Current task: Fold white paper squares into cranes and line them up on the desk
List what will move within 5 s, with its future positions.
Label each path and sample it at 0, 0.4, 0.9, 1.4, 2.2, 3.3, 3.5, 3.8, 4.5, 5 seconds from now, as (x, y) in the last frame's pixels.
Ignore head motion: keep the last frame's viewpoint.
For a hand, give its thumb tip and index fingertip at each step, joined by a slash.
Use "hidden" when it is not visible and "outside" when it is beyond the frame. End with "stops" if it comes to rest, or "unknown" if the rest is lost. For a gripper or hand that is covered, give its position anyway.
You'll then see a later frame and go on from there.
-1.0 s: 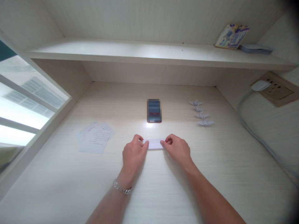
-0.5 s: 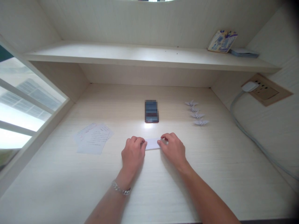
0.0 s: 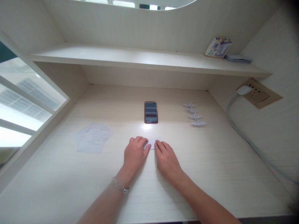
folded white paper: (151, 144) (154, 144) (150, 145) (151, 145) (151, 146) (156, 145) stops
left hand: (149, 145)/(148, 143) (149, 145)/(148, 143) (141, 148)/(140, 145) (149, 163)/(153, 153) (144, 169)/(145, 155) (146, 154)/(146, 157) (149, 155)/(150, 156) (151, 154)/(151, 156) (152, 152)/(151, 156) (152, 141)/(153, 141)
right hand: (158, 152)/(154, 144) (156, 162)/(158, 148) (147, 166)/(149, 151) (154, 165)/(155, 151) (146, 169)/(148, 153) (165, 156)/(163, 150) (166, 156)/(164, 150) (166, 153)/(165, 149) (159, 149)/(154, 146) (161, 141)/(158, 141)

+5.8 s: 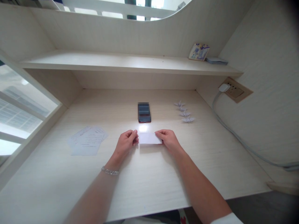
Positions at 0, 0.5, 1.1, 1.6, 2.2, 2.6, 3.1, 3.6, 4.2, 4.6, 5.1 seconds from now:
folded white paper: (149, 138) (148, 137) (147, 136) (147, 147) (145, 145) (144, 148) (141, 149) (143, 151) (143, 150) (143, 149) (142, 147)
left hand: (138, 132)/(139, 138) (142, 136)/(141, 140) (139, 135)/(140, 141) (145, 141)/(146, 143) (144, 140)/(145, 141) (145, 142)/(147, 139) (143, 141)/(144, 141) (147, 143)/(147, 143) (146, 143)/(147, 139) (144, 142)/(146, 141) (142, 138)/(145, 136)
right hand: (156, 133)/(155, 135) (157, 131)/(155, 135) (155, 133)/(156, 135) (152, 137)/(152, 139) (151, 139)/(150, 141) (152, 141)/(149, 140) (154, 141)/(149, 139) (148, 144)/(146, 144) (149, 142)/(146, 143) stops

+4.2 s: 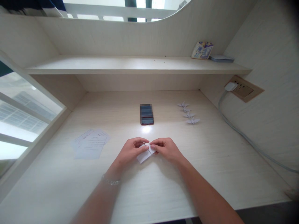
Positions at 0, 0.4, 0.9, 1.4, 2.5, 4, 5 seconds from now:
left hand: (148, 147)/(150, 143) (146, 146)/(149, 145) (145, 142)/(147, 140) (145, 143)/(146, 141) (148, 145)/(148, 145) (150, 148)/(150, 147) (141, 139)/(144, 138)

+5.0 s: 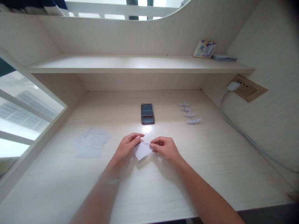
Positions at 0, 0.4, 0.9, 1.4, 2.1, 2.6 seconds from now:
left hand: (142, 138)/(145, 137) (148, 145)/(148, 147) (147, 144)/(148, 148) (143, 139)/(147, 143) (145, 142)/(146, 146) (140, 138)/(140, 141)
right hand: (151, 146)/(150, 145) (150, 144)/(149, 146) (149, 145)/(148, 146) (149, 144)/(148, 145) (149, 146)/(149, 150) (156, 139)/(154, 143)

